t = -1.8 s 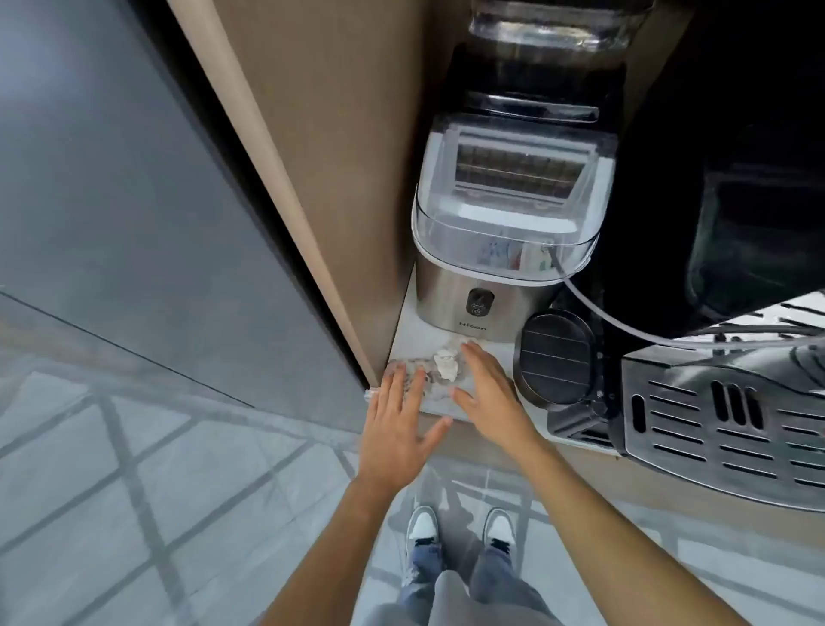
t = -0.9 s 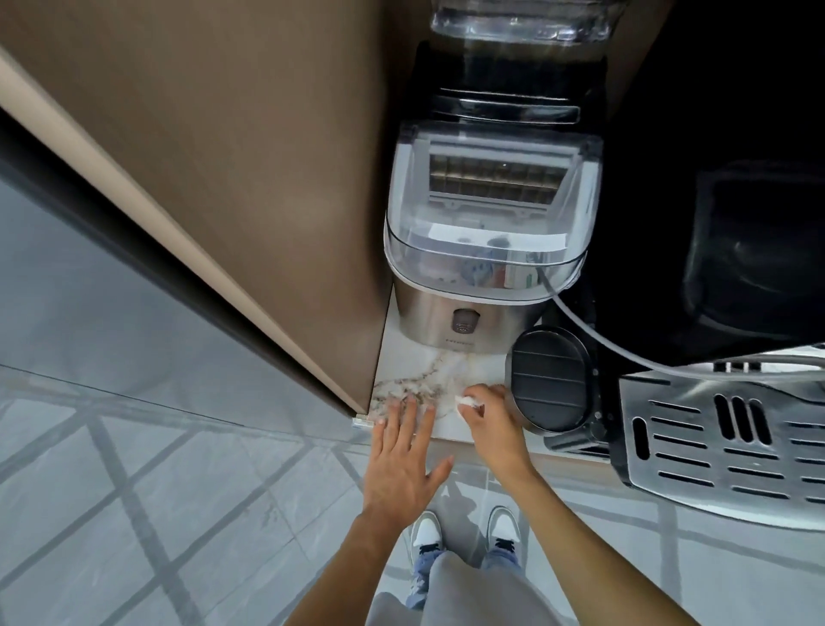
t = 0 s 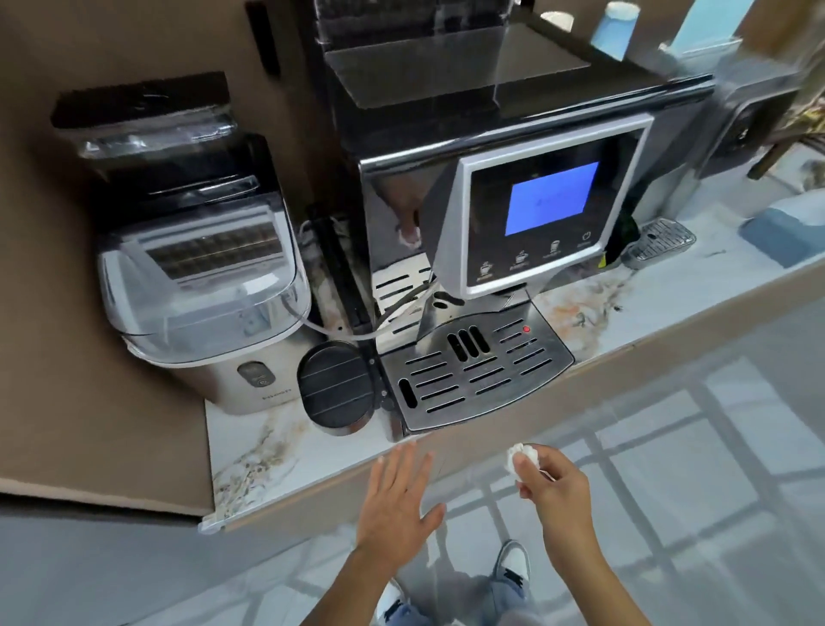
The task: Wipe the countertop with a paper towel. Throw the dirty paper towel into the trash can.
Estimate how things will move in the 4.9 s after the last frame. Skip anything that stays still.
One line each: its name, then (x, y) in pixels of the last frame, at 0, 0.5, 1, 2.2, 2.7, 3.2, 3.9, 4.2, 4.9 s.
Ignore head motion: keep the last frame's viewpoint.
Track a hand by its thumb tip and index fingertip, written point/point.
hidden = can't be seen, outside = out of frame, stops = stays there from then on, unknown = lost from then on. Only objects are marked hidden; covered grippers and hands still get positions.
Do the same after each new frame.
crumpled white paper towel: (522, 458) (625, 410) (748, 381) (811, 202) (733, 149) (711, 167) stops
white paper towel sheet: (802, 207) (802, 207) (802, 207) (802, 207) (802, 207) (802, 207) (802, 207) (803, 212) outside
left hand: (443, 507)/(427, 459) (533, 467)/(511, 425) (627, 422)/(608, 378) (728, 292)/(702, 269) (735, 287)/(697, 270) (741, 280)/(701, 259) (797, 216)/(792, 215) (793, 220)/(790, 219) (798, 201)/(804, 198)
right hand: (516, 458)/(513, 454) (626, 407)/(622, 407) (755, 375)/(751, 372) outside (753, 135)/(755, 140) (746, 139)/(740, 139) outside outside outside

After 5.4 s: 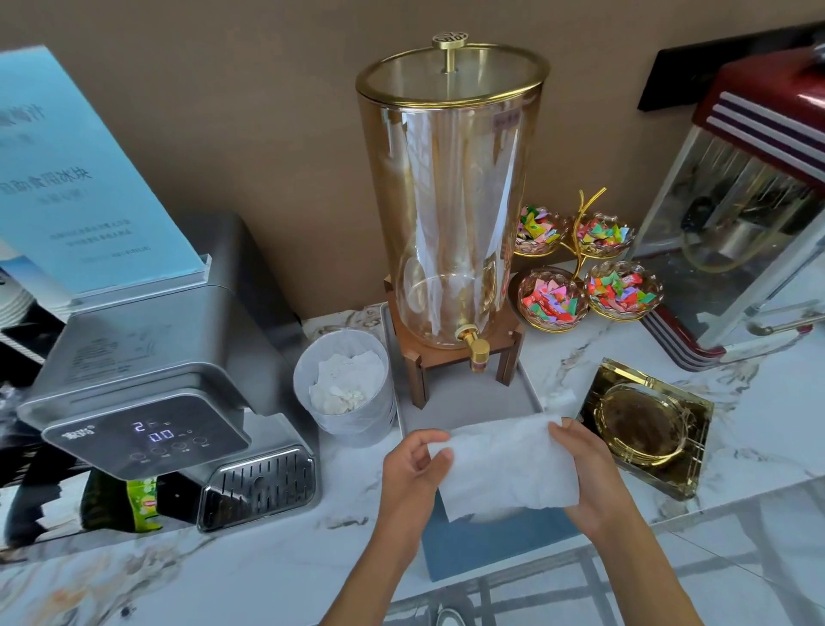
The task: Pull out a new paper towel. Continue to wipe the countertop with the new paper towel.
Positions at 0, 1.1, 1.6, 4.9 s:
white paper towel sheet: (507, 466) outside outside outside
left hand: (450, 452)/(451, 440) outside outside outside
right hand: (545, 426)/(539, 424) (232, 566)/(213, 562) (117, 594)/(116, 599) outside

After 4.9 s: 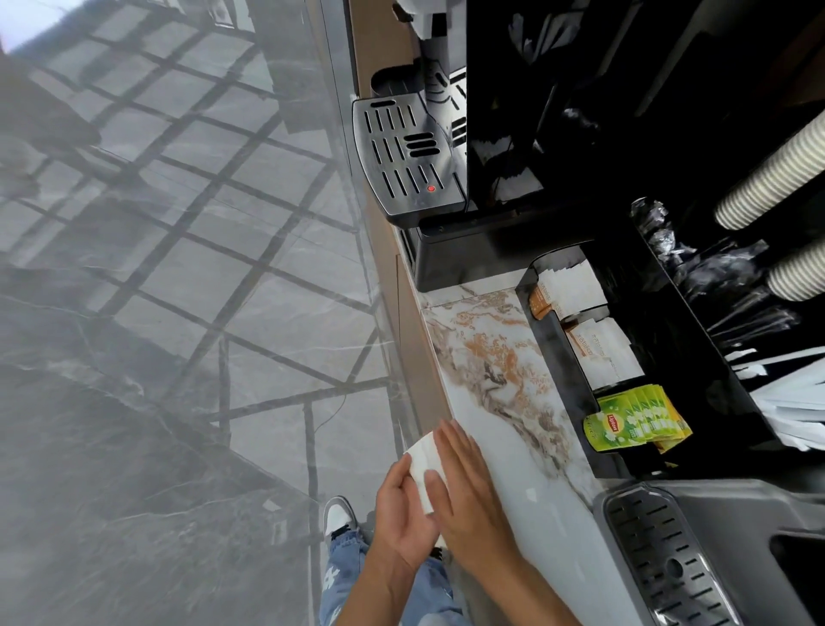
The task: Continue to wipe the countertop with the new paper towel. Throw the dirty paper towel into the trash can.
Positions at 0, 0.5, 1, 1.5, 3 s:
white paper towel sheet: (425, 470) (492, 471) (629, 580) outside outside
left hand: (417, 458)/(450, 450) (472, 432)/(498, 442) (655, 598)/(665, 587) outside outside
right hand: (431, 468)/(435, 424) (535, 457)/(521, 448) (652, 617)/(642, 612) outside outside

